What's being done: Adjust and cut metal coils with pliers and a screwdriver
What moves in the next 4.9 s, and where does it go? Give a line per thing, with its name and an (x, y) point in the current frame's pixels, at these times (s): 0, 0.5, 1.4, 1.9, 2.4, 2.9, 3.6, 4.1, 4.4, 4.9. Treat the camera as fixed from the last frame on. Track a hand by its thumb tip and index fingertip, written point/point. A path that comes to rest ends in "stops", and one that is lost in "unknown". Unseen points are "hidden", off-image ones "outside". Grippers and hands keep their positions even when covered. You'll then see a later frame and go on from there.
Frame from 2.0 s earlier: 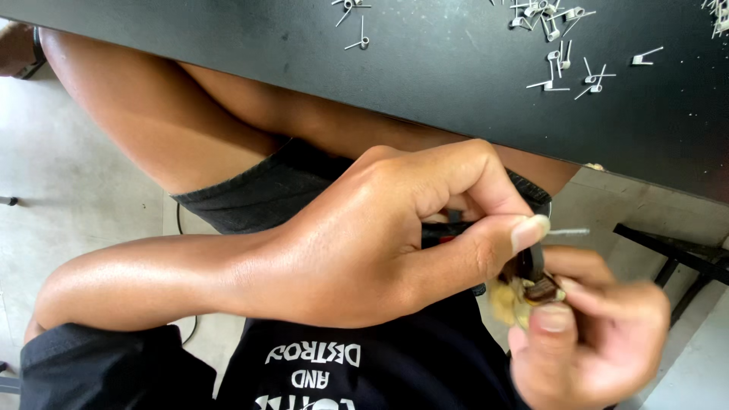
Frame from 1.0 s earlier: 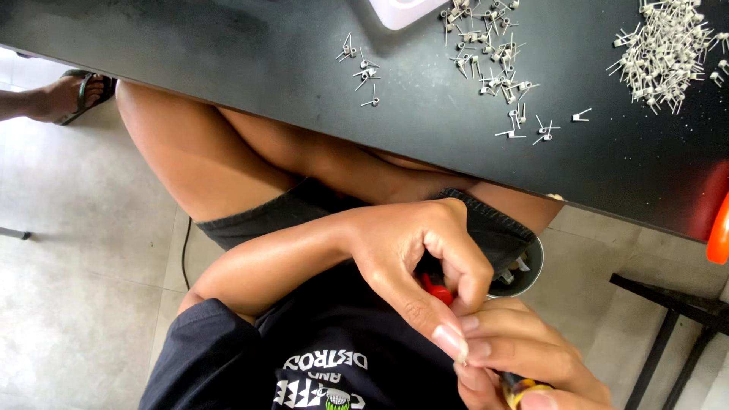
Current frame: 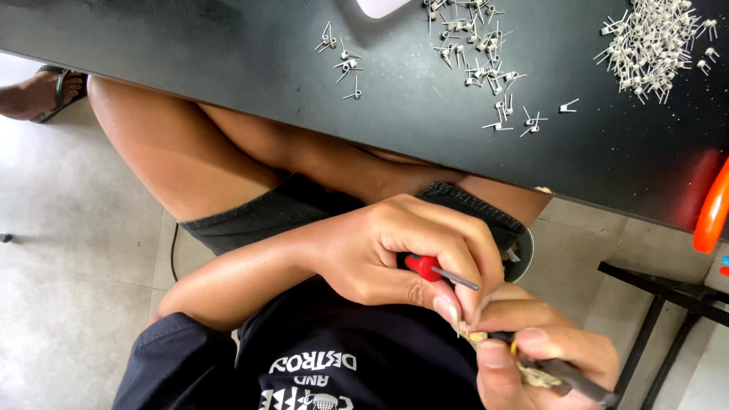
pliers with yellow wrapped handles: (540, 367) (538, 335) (463, 245) (503, 266) stops
small red and black screwdriver: (426, 268) (436, 251) (415, 275) (457, 227) (536, 185) (570, 165) (558, 169) (559, 171) (551, 181) (551, 189)
orange-handled cutters: (714, 205) (714, 205) (714, 205) outside outside (663, 223) (634, 223) (617, 228) (604, 236) (600, 241)
small metal coil: (465, 328) (476, 305) (480, 314) (512, 237) (582, 194) (623, 182) (622, 193) (606, 190) (601, 196) (601, 200)
left hand: (455, 311)/(471, 317) (470, 300)/(496, 294) (468, 313)/(493, 296) (533, 241)/(532, 226) (616, 188)/(615, 181) (658, 158)/(640, 185) (648, 168)/(646, 180) (631, 167)/(635, 172) (619, 172)/(635, 170) (613, 174)/(632, 179)
right hand: (495, 346)/(532, 343) (489, 326)/(531, 316) (452, 253)/(461, 225) (719, 153)/outside outside (582, 273)/(634, 227) (580, 282)/(629, 237) (590, 283)/(631, 231) (580, 293)/(621, 239) (578, 294)/(614, 240)

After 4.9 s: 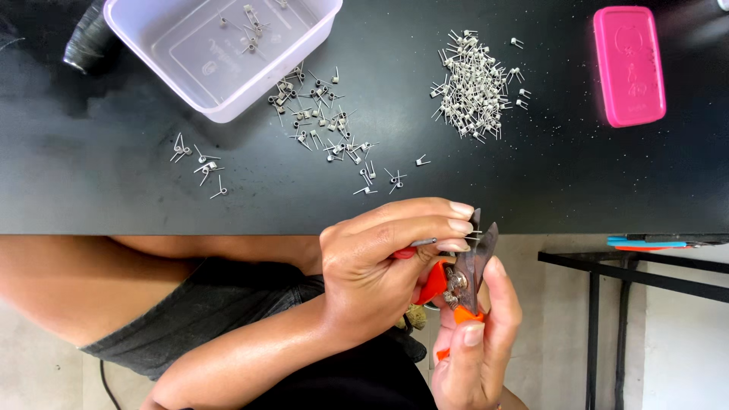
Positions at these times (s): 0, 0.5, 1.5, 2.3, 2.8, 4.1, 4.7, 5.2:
small red and black screwdriver: (406, 251) (405, 251) (357, 229) (319, 211) (286, 266) (298, 302) (292, 288) (294, 297)
orange-handled cutters: (459, 285) (459, 284) (589, 211) (578, 159) stops
small metal coil: (472, 233) (474, 236) (424, 231) (427, 33) outside outside outside (399, 107)
left hand: (451, 226)/(459, 232) (447, 224)/(461, 232) (408, 225)/(408, 218) (370, 193)/(387, 167) (333, 246)/(354, 231) (336, 283)/(360, 271) (330, 272)/(349, 258) (333, 280)/(353, 266)
right hand: (471, 327)/(491, 267) (477, 328)/(495, 265) (577, 217)/(645, 182) (466, 177)/(457, 167) outside (488, 71)/(478, 56) (477, 82)/(428, 57) (442, 119)/(390, 100)

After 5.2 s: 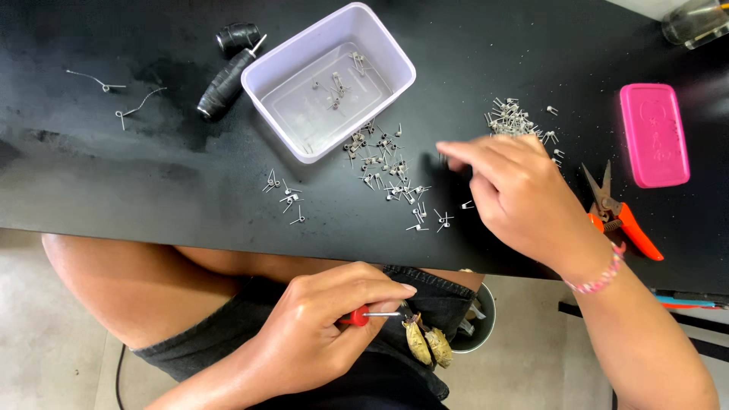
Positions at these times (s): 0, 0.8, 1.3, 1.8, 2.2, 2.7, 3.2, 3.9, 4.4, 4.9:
small red and black screwdriver: (357, 317) (366, 316) (365, 317) (397, 342) (391, 363) (369, 327) (348, 319) (365, 313) (368, 318) (406, 312)
small metal coil: (443, 156) (439, 151) (443, 153) (456, 308) (455, 331) (459, 321) (562, 212) hidden hidden hidden
small metal coil: (442, 220) (442, 220) (442, 220) (442, 220) (442, 220) (442, 220) (442, 220) (442, 220) (442, 220) (457, 302)
left hand: (390, 305)/(410, 293) (399, 303)/(418, 292) (397, 305)/(416, 293) (435, 306)/(453, 314) (404, 319)/(450, 340) (433, 326)/(418, 284) (397, 306)/(389, 279) (410, 315)/(408, 287) (410, 318)/(411, 292) (421, 323)/(420, 297)
right hand: (486, 171)/(442, 152) (445, 159)/(441, 148) (444, 151)/(446, 148) (466, 323)/(467, 314) (465, 347)/(460, 347) (471, 324)/(474, 323) (580, 202)/(586, 179) (465, 220)/(462, 223) (445, 224)/(453, 223) (467, 308)/(461, 301)

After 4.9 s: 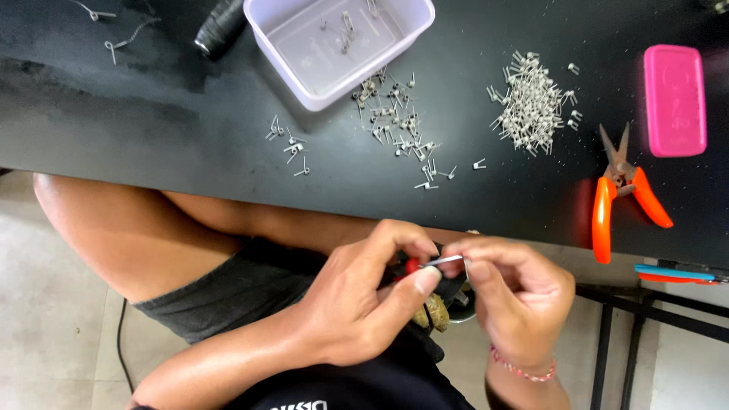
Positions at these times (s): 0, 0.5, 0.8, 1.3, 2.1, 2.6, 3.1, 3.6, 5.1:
pliers with yellow wrapped handles: (432, 312) (432, 312) (432, 312) (414, 301) (451, 296) (444, 292) (427, 295) (434, 296) (434, 294)
small red and black screwdriver: (412, 266) (420, 288) (412, 284) (408, 259) (404, 247) (404, 249) (381, 240) (394, 259) (395, 255)
small metal coil: (465, 259) (470, 291) (451, 285) (439, 263) (431, 246) (428, 243) (403, 237) (420, 253) (420, 250)
left hand: (428, 276)/(427, 252) (436, 293)/(439, 286) (445, 288)/(432, 276) (430, 260)/(432, 268) (419, 244)/(422, 244) (417, 246)/(424, 242) (395, 239)/(401, 222) (403, 256)/(419, 255) (400, 247)/(421, 252)
right hand: (474, 266)/(467, 259) (478, 292)/(472, 284) (468, 292)/(452, 281) (405, 309)/(419, 276) (473, 307)/(491, 302) (458, 309)/(481, 310) (448, 316)/(468, 311) (463, 316)/(483, 306) (452, 316)/(476, 311)

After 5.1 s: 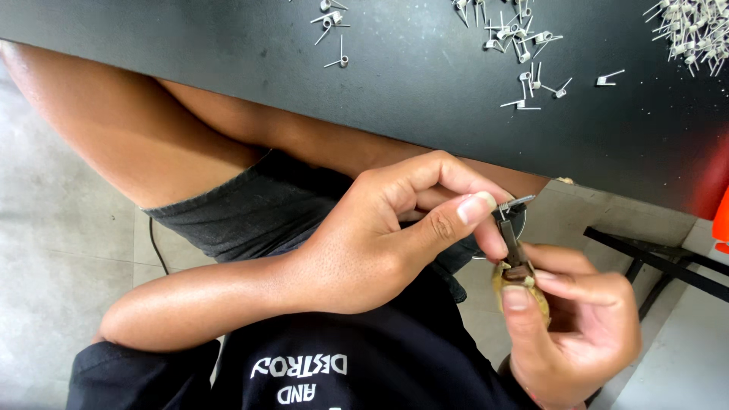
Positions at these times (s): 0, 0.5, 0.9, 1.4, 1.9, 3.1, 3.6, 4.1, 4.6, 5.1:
small red and black screwdriver: (467, 213) (469, 199) (468, 201) (448, 199) (453, 202) (463, 224) (464, 223) (480, 221) (460, 217) (464, 216)
small metal coil: (501, 208) (505, 198) (507, 199) (498, 200) (488, 200) (508, 222) (501, 220) (515, 217) (502, 207) (509, 214)
left hand: (481, 205)/(503, 212) (499, 200)/(504, 177) (502, 208)/(501, 176) (489, 214)/(500, 181) (468, 201)/(486, 189) (492, 241)/(492, 194) (474, 205)/(502, 220) (509, 240)/(514, 207) (479, 200)/(508, 199) (494, 228)/(514, 198)
right hand: (513, 288)/(544, 285) (513, 297)/(545, 299) (514, 298)/(545, 303) (509, 297)/(544, 302) (506, 294)/(536, 306) (525, 295)/(554, 294) (517, 286)/(548, 286) (524, 291)/(555, 291) (519, 277)/(544, 276) (517, 289)/(552, 289)

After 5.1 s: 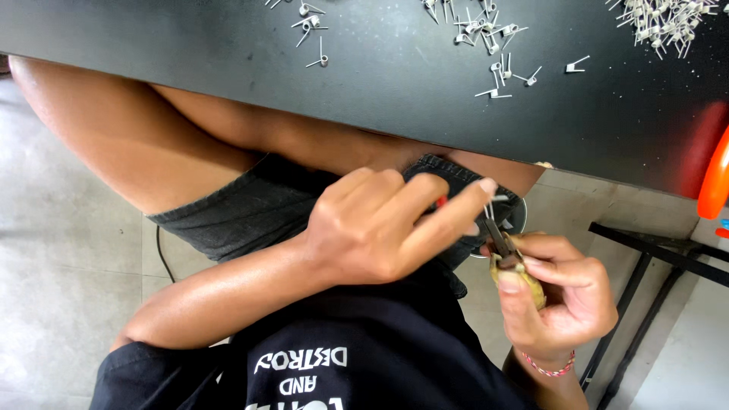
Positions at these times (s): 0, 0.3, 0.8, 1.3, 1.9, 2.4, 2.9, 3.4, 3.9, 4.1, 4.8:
pliers with yellow wrapped handles: (509, 264) (507, 257) (509, 264) (514, 270) (513, 273) (507, 288) (515, 301) (468, 292) (487, 296) (492, 295) (508, 276)
small red and black screwdriver: (442, 204) (444, 208) (444, 203) (445, 205) (451, 205) (438, 221) (464, 297) (460, 268) (451, 273) (448, 281) (430, 289)
small metal coil: (489, 202) (486, 199) (492, 202) (494, 205) (494, 206) (486, 220) (487, 313) (431, 280) (443, 282) (437, 285) (456, 306)
left hand: (469, 214)/(488, 184) (462, 189)/(488, 184) (468, 214)/(491, 185) (482, 204)/(482, 186) (483, 198)/(478, 200) (467, 228)/(468, 211) (463, 302)/(473, 291) (453, 282)/(447, 280) (445, 269)/(446, 277) (439, 271)/(448, 279) (461, 289)/(455, 299)
right hand: (504, 276)/(538, 274) (504, 265)/(533, 264) (507, 275)/(538, 274) (513, 279)/(541, 278) (511, 283)/(542, 283) (521, 302)/(538, 293) (523, 312)/(538, 299) (484, 303)/(463, 251) (482, 313)/(500, 296) (500, 308)/(493, 266) (514, 287)/(530, 287)

